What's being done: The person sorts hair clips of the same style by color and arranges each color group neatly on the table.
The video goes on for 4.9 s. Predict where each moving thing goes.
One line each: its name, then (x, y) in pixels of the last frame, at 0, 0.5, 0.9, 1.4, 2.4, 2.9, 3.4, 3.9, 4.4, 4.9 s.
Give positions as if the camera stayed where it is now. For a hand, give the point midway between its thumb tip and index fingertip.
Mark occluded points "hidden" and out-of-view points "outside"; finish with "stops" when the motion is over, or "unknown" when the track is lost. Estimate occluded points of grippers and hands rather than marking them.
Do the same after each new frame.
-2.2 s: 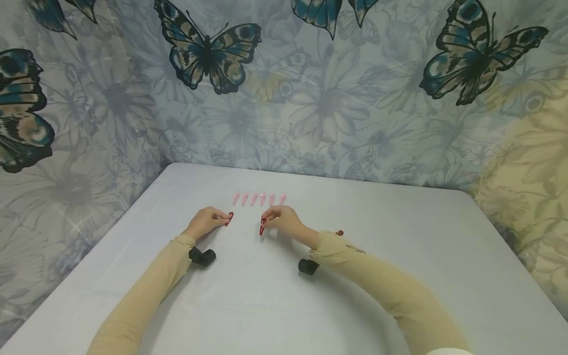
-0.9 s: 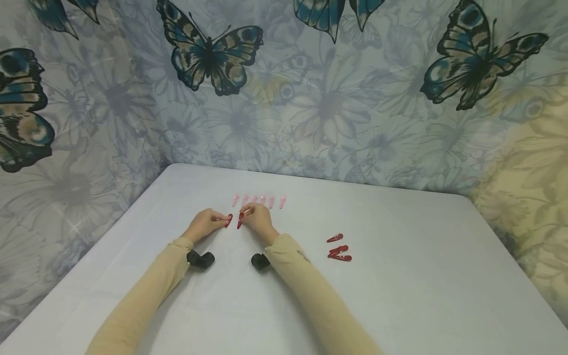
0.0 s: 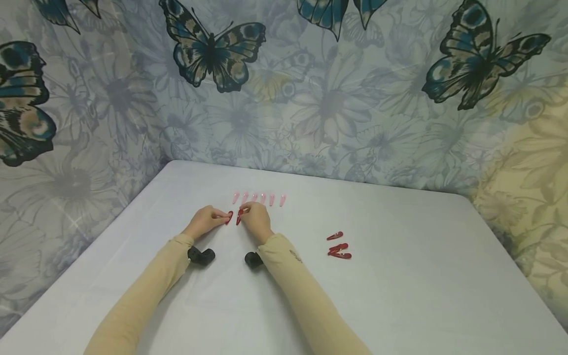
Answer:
right hand: (248, 214) (246, 214) (245, 216) (244, 217) (243, 213) (258, 210) (288, 214) (331, 219) (343, 226) (347, 228)

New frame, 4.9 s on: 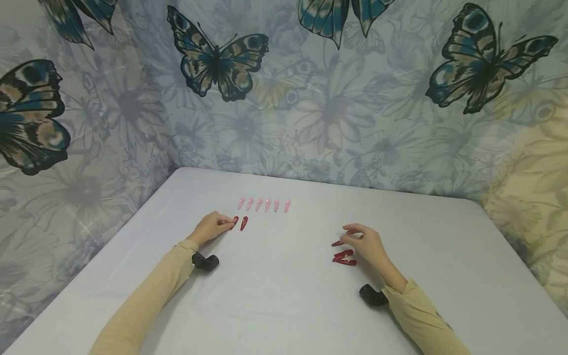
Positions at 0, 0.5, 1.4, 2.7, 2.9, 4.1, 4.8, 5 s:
red snap hair clip: (339, 243) (339, 242) (338, 240) (324, 231) (310, 231) (259, 222) (255, 222) (254, 222)
right hand: (351, 234) (350, 241) (352, 241) (331, 228) (317, 227) (266, 220) (262, 219) (262, 219)

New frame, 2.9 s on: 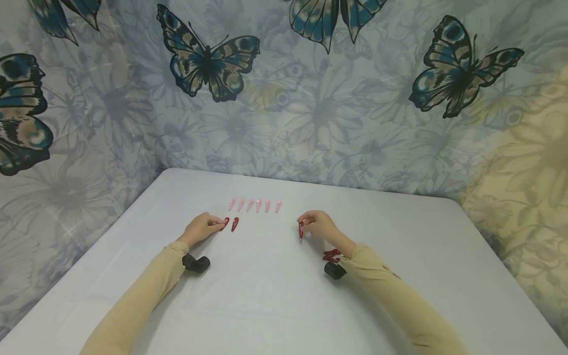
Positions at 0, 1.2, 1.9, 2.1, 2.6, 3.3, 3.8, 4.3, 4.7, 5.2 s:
red snap hair clip: (301, 230) (250, 223) (247, 222) stops
right hand: (308, 226) (258, 220) (254, 219) (253, 219) (253, 221) (253, 223) (252, 223) (252, 222) (263, 207) (284, 203)

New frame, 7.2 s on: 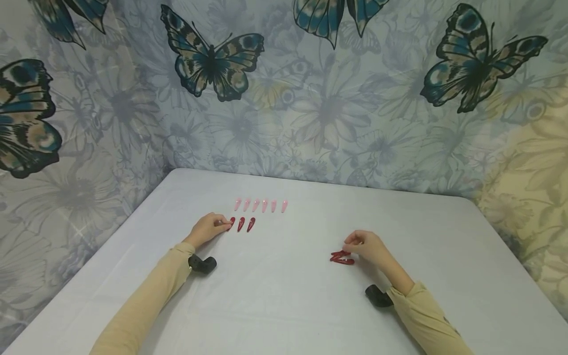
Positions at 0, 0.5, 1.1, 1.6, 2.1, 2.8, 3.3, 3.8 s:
red snap hair clip: (341, 253) (341, 253) (341, 252) (340, 246) (349, 247) (347, 248) (339, 239) (314, 229)
right hand: (353, 247) (353, 253) (353, 252) (353, 245) (354, 240) (351, 242) (343, 238) (320, 230)

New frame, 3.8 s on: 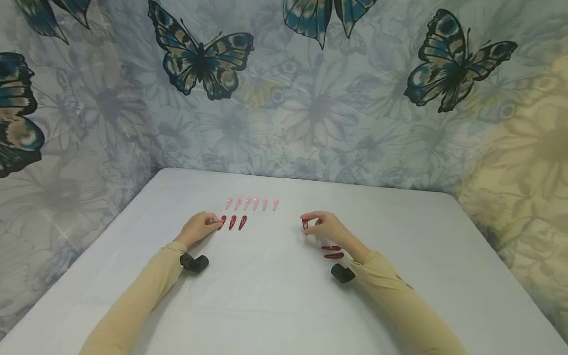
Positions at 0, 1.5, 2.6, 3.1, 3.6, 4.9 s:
red snap hair clip: (305, 226) (259, 224) (253, 223) stops
right hand: (310, 226) (264, 221) (258, 221) (259, 219) (258, 214) (314, 205)

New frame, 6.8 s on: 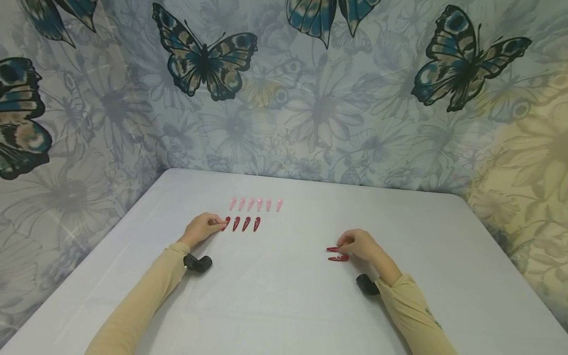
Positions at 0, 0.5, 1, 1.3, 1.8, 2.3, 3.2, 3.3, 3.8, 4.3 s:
red snap hair clip: (336, 249) (337, 241) (338, 240) (337, 238) (338, 234) (333, 237) (290, 225) (286, 223) (275, 220) (268, 222)
right hand: (347, 251) (348, 244) (346, 238) (345, 237) (343, 236) (339, 232) (297, 224) (293, 222) (280, 218) (273, 220)

